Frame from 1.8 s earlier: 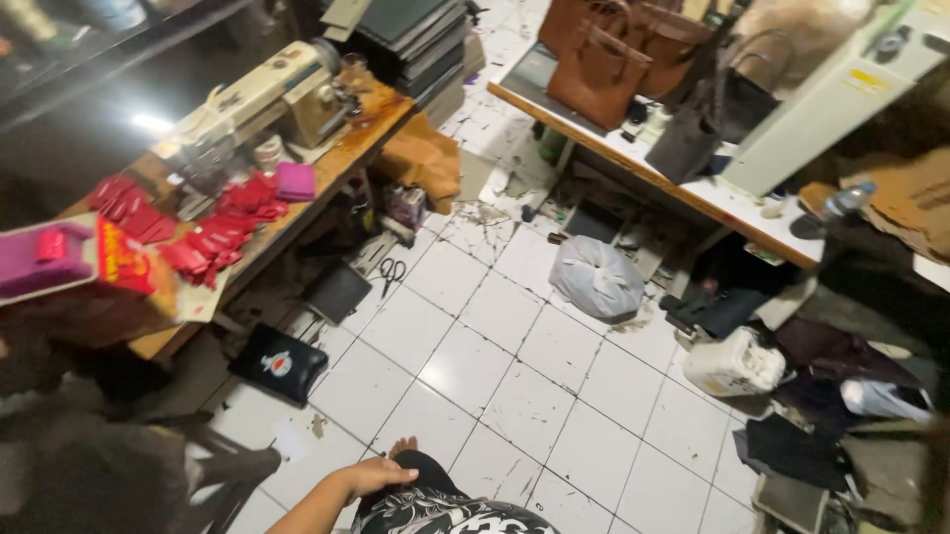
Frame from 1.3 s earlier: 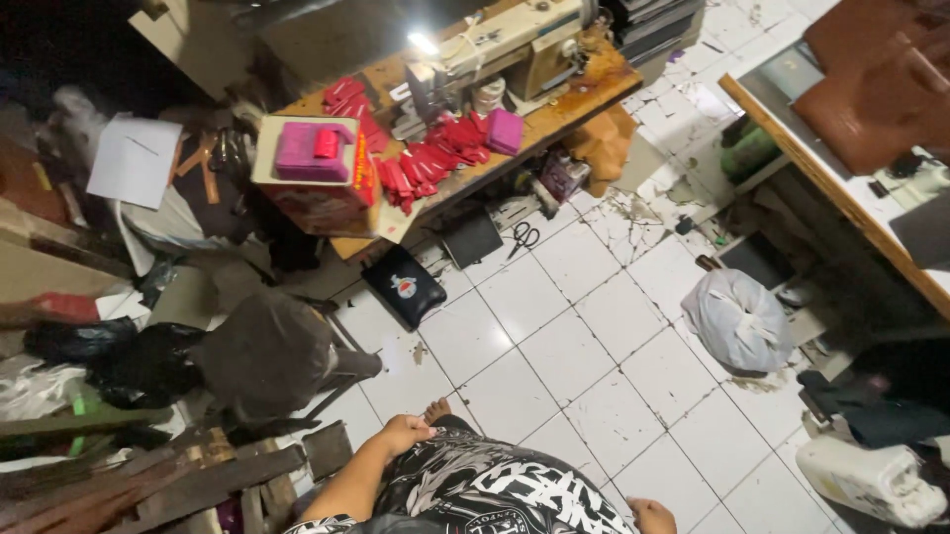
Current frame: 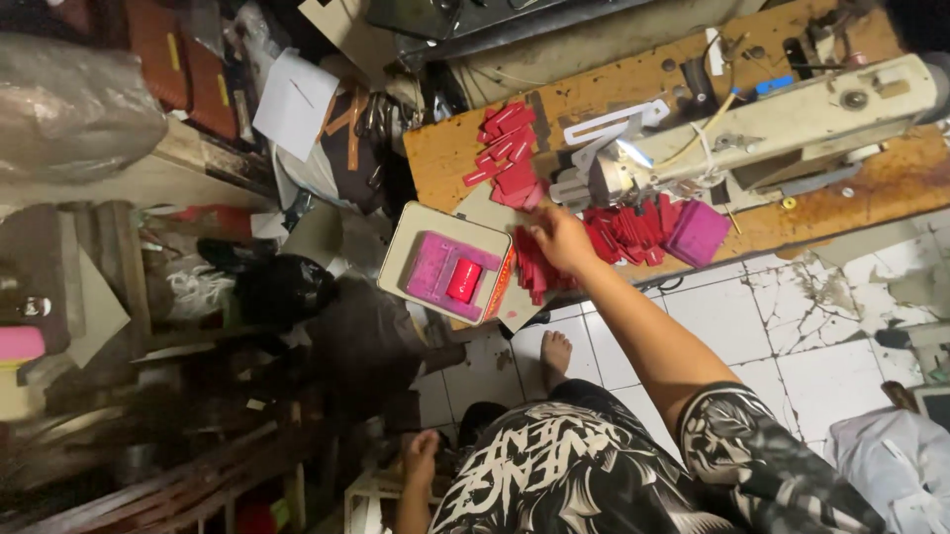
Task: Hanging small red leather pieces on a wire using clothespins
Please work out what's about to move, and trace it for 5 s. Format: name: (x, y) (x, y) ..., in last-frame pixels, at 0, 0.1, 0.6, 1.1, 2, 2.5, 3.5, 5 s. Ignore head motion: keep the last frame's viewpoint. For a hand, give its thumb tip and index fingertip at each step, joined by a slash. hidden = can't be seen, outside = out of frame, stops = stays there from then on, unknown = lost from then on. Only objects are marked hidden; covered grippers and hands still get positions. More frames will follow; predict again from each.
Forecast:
small red leather strip: hidden hidden (536, 196) (546, 197) (437, 349) (454, 345) (443, 314) (486, 284)
left hand: (437, 427)/(434, 425) (437, 443)/(435, 442) (430, 445)/(427, 447) (314, 331)/(309, 322) (392, 352)/(393, 355) (396, 342)/(414, 353) (439, 320)/(454, 308) (479, 277)/(477, 269)
right hand: (532, 228)/(537, 214) (527, 214)/(538, 204) (528, 210)/(550, 187) (561, 201)/(571, 197) (473, 350)/(492, 325) (482, 344)/(481, 342) (459, 330)/(472, 333) (476, 275)/(484, 275)

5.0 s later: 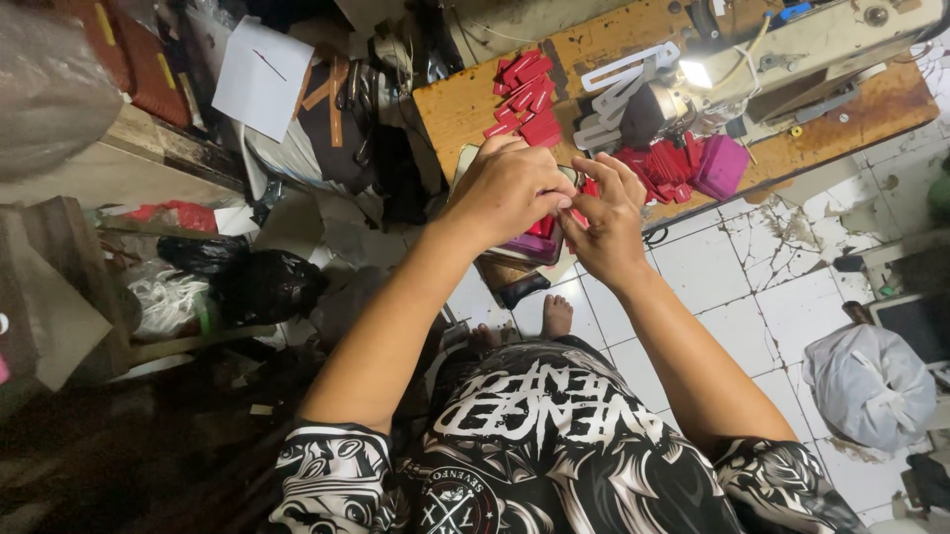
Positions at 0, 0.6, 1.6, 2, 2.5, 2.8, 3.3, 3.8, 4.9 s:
small red leather strip: (572, 212) (568, 207) (556, 204) (563, 206) (564, 207) (562, 208) (563, 198) (556, 197) (551, 200)
left hand: (568, 204)/(565, 196) (555, 195)/(553, 189) (535, 203)/(532, 193) (542, 204)/(542, 197) (543, 204)/(542, 198) (544, 202)/(550, 198) (545, 201)/(544, 195) (533, 197)/(541, 188) (536, 204)/(558, 164)
right hand: (556, 207)/(564, 205) (560, 208)/(563, 202) (568, 212)/(567, 204) (579, 217)/(582, 208) (582, 214)/(580, 207) (581, 216)/(576, 203) (553, 223)/(566, 193) (548, 208)/(555, 199) (553, 215)/(556, 203)

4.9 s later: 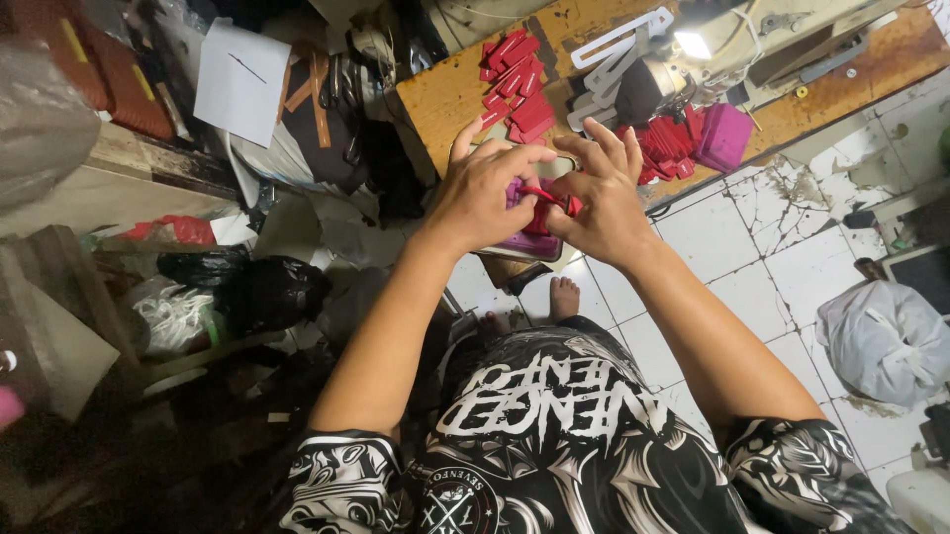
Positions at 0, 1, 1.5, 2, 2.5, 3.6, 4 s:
small red leather strip: (548, 196) (566, 203) (565, 205) (572, 206) (597, 197) (705, 284) (879, 376)
left hand: (532, 202)/(553, 159) (550, 209)/(573, 175) (554, 211)/(570, 175) (561, 214)/(581, 178) (594, 206)/(601, 139) (604, 284)/(601, 197) (585, 364)/(600, 330)
right hand: (552, 211)/(553, 198) (585, 215)/(585, 207) (585, 214)/(582, 204) (584, 215)/(580, 202) (597, 224)/(606, 216) (706, 293)/(681, 270) (881, 394)/(840, 326)

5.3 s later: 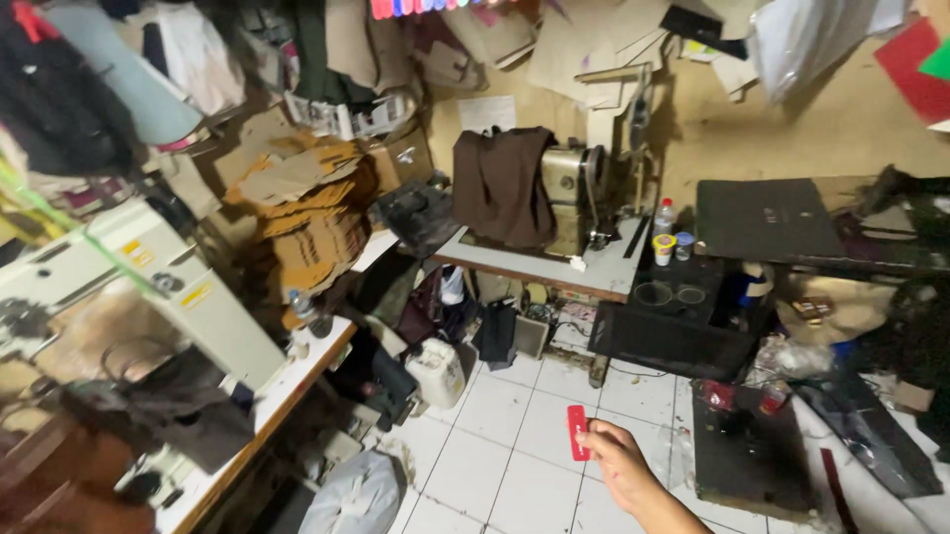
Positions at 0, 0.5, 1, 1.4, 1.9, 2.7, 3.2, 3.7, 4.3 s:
small red leather strip: (577, 432) (666, 325) (787, 112) outside outside outside outside outside outside
right hand: (579, 438)/(585, 444) (666, 329)/(669, 330) (776, 122)/(781, 132) outside outside outside outside outside outside

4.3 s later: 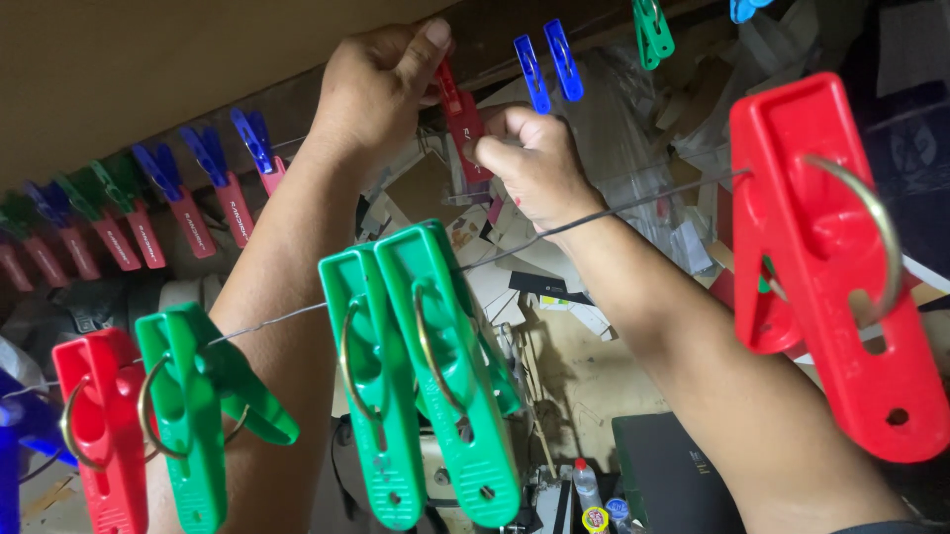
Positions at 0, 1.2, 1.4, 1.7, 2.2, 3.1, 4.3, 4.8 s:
small red leather strip: (468, 136) (414, 144) (383, 152) (350, 164) (343, 163) hidden hidden hidden
red plastic clothespin: (447, 82) (364, 86) (321, 98) (272, 115) (259, 144) hidden hidden hidden
left hand: (447, 26)/(454, 69) (237, 108)/(257, 78) (175, 200)/(207, 163) (213, 365)/(230, 320) outside/(298, 498) unknown
right hand: (480, 147)/(485, 152) (421, 158)/(428, 166) (388, 165)/(404, 179) (357, 174)/(371, 189) (347, 170)/(363, 183) (437, 310)/(439, 297) unknown

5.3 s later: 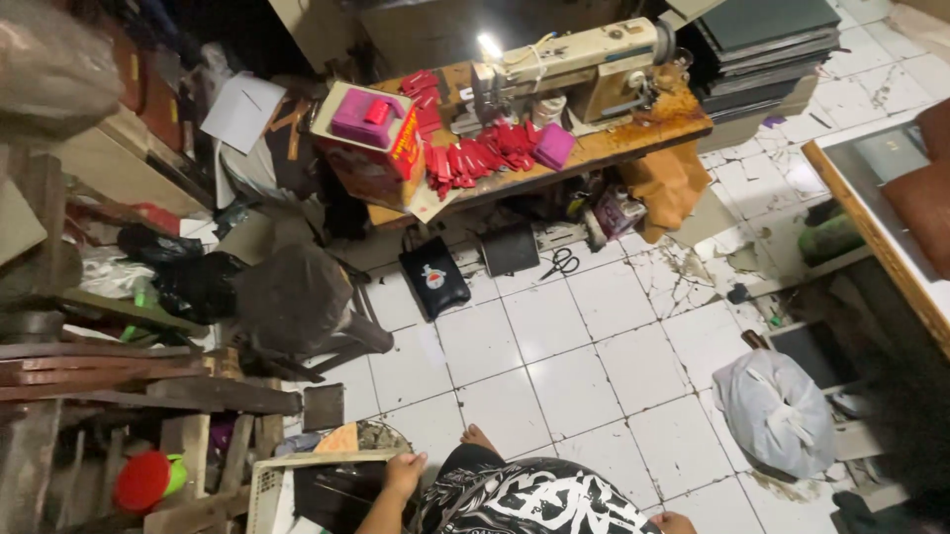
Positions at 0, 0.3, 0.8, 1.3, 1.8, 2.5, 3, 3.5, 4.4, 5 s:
small red leather strip: hidden hidden hidden hidden hidden hidden (428, 115) (428, 51) (397, 25) (371, 33)
left hand: (429, 449)/(428, 465) (380, 422)/(375, 431) (353, 447)/(366, 466) (366, 375)/(356, 385) unknown
right hand: (653, 522)/(646, 523) (596, 430)/(601, 438) (557, 337)/(563, 347) (455, 158)/(458, 153) (424, 121)/(419, 111) (431, 137)/(430, 139) (431, 121)/(428, 113) (429, 50)/(428, 53) (394, 35)/(398, 37) (371, 60)/(378, 58)

